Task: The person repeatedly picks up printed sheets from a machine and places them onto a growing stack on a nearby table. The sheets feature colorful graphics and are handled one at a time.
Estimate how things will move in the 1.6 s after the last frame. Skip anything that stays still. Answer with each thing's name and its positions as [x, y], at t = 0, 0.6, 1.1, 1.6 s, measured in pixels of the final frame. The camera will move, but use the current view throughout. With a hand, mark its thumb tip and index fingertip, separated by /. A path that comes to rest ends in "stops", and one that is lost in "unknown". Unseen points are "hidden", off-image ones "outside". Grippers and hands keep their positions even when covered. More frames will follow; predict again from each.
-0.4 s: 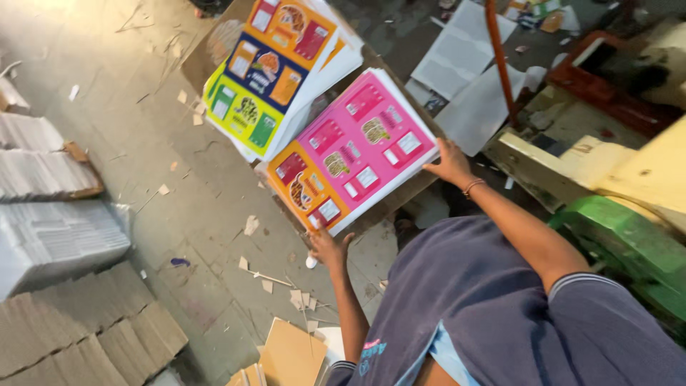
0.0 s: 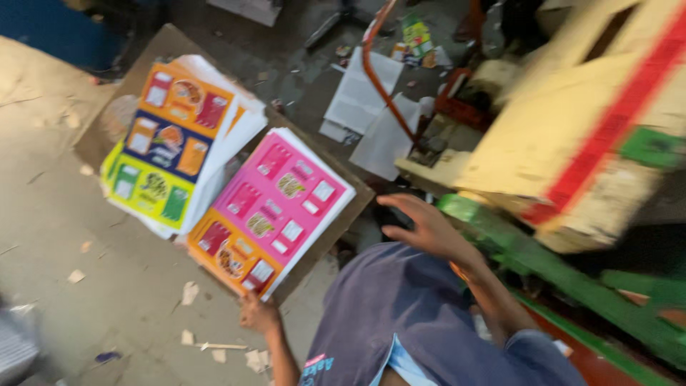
pink and orange printed sheet: hidden [433, 97] [276, 212] [257, 218]
left hand: [272, 292]/[243, 282] [400, 163]/[393, 154] [210, 273]/[195, 266] [215, 259]/[182, 272]
right hand: [392, 237]/[387, 205] [458, 163]/[438, 158] [356, 174]/[359, 169] [325, 186]/[332, 170]

